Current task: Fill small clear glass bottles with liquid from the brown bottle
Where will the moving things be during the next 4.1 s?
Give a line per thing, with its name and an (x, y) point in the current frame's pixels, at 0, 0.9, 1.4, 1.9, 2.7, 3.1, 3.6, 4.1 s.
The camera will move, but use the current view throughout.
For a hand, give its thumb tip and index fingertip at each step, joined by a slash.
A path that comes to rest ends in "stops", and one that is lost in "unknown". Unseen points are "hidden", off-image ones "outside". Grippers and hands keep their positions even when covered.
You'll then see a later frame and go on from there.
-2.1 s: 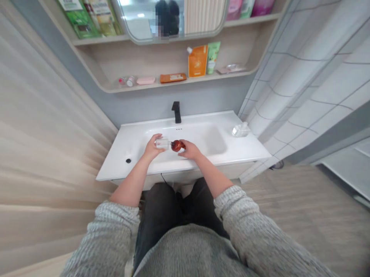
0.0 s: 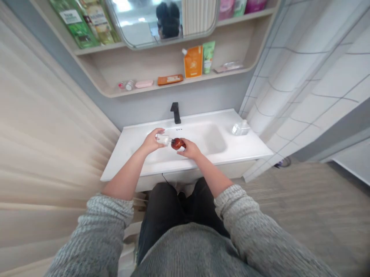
small clear glass bottle: (164, 139) (165, 136) (168, 133) (172, 130) (177, 129) (178, 129) (179, 129) (175, 128)
left hand: (166, 145)/(164, 131) (166, 143)/(168, 128) (168, 140)/(171, 125) (170, 137)/(176, 123) (176, 135)/(183, 124) (175, 135)/(185, 124) (177, 136)/(186, 125) (173, 136)/(180, 123)

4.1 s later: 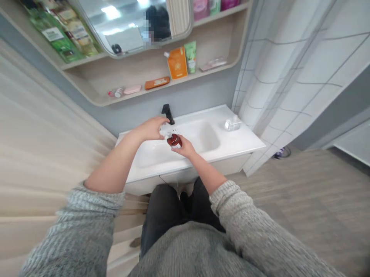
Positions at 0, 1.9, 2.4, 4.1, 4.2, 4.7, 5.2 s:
brown bottle with white label: (175, 142) (237, 135) stops
small clear glass bottle: (166, 130) (157, 151) (162, 153) (178, 149) stops
white pump top with tube: hidden hidden (124, 160) (138, 146) (149, 146) (162, 146) (169, 146)
left hand: (164, 138)/(170, 124) (160, 153)/(154, 148) (162, 160)/(157, 150) (142, 147)/(137, 148) (153, 149)/(149, 146) (164, 147)/(163, 146) (171, 148)/(171, 146)
right hand: (171, 149)/(174, 135) (237, 133)/(253, 125) (162, 160)/(162, 145) (176, 154)/(179, 145) (176, 155)/(179, 145) (176, 156)/(177, 146) (174, 156)/(175, 146)

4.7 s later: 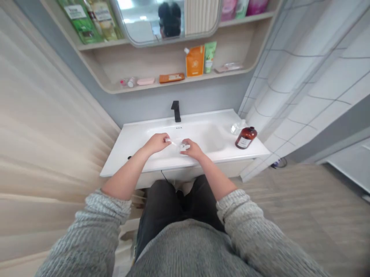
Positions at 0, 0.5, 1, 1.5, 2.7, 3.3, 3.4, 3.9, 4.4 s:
small clear glass bottle: (184, 147) (184, 146) (185, 146) (185, 146) (185, 146) (185, 147) (184, 148) (162, 141) (126, 147)
white pump top with tube: (169, 141) (176, 142) (179, 142) (179, 141) (180, 142) (180, 143) (180, 144) (152, 136) (120, 142)
left hand: (171, 143)/(169, 141) (178, 144)/(177, 142) (179, 146)/(181, 142) (183, 142)/(179, 138) (182, 145)/(183, 140) (182, 146)/(179, 145) (181, 148)/(180, 147) (154, 138)/(153, 139) (129, 139)/(123, 143)
right hand: (180, 153)/(182, 143) (179, 153)/(181, 143) (178, 152)/(181, 143) (179, 152)/(181, 143) (180, 151)/(181, 143) (180, 153)/(180, 143) (180, 154)/(180, 146) (183, 145)/(181, 141) (182, 146)/(182, 145)

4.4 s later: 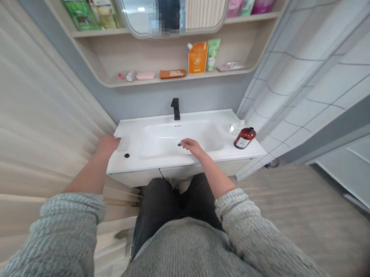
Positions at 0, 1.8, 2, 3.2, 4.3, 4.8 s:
small clear glass bottle: (236, 129) (231, 127) (214, 118) (174, 153) stops
white pump top with tube: (242, 123) (236, 121) (218, 111) (173, 149) stops
left hand: (126, 136)/(120, 140) (168, 152)/(165, 154) (167, 152)/(165, 151) (176, 160)/(175, 146) (177, 149)/(172, 145) (174, 153)/(172, 142)
right hand: (181, 145)/(181, 143) (234, 119)/(238, 118) (219, 112)/(222, 109) (177, 162)/(175, 149) (174, 161)/(176, 151) (174, 163)/(174, 151)

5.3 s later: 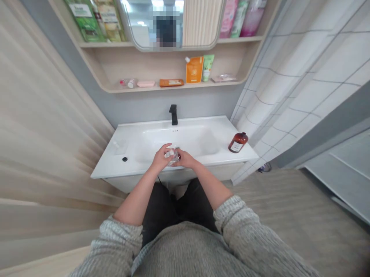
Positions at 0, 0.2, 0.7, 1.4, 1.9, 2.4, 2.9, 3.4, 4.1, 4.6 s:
white pump top with tube: (170, 153) (170, 153) (170, 153) (170, 151) (168, 145) (167, 145) (128, 155) (98, 161) (105, 160) (105, 160)
left hand: (174, 157)/(172, 145) (174, 157)/(171, 145) (170, 159)/(170, 144) (170, 157)/(170, 143) (170, 147)/(168, 141) (169, 147)/(167, 141) (131, 156)/(124, 156) (103, 162)/(95, 164) (108, 159)/(101, 157) (172, 163)/(170, 151)

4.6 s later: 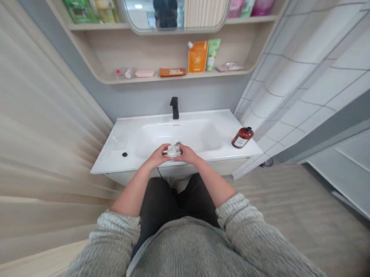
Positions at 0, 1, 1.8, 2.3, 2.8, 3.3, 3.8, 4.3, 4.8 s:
brown bottle with white label: (242, 138) (242, 138) (199, 137) (176, 143) (175, 143) (179, 142) (177, 144) stops
small clear glass bottle: (173, 151) (167, 148) (164, 146) (161, 144) (160, 141) (162, 141) (164, 143) stops
left hand: (173, 159)/(171, 146) (171, 155)/(165, 145) (168, 154)/(162, 143) (165, 151)/(159, 141) (162, 146)/(158, 136) (165, 148)/(160, 138) (167, 149)/(162, 139) stops
right hand: (172, 161)/(173, 149) (241, 138)/(259, 136) (194, 143)/(199, 135) (173, 150)/(175, 140) (174, 153)/(174, 141) (179, 151)/(178, 141) (178, 152)/(176, 141) stops

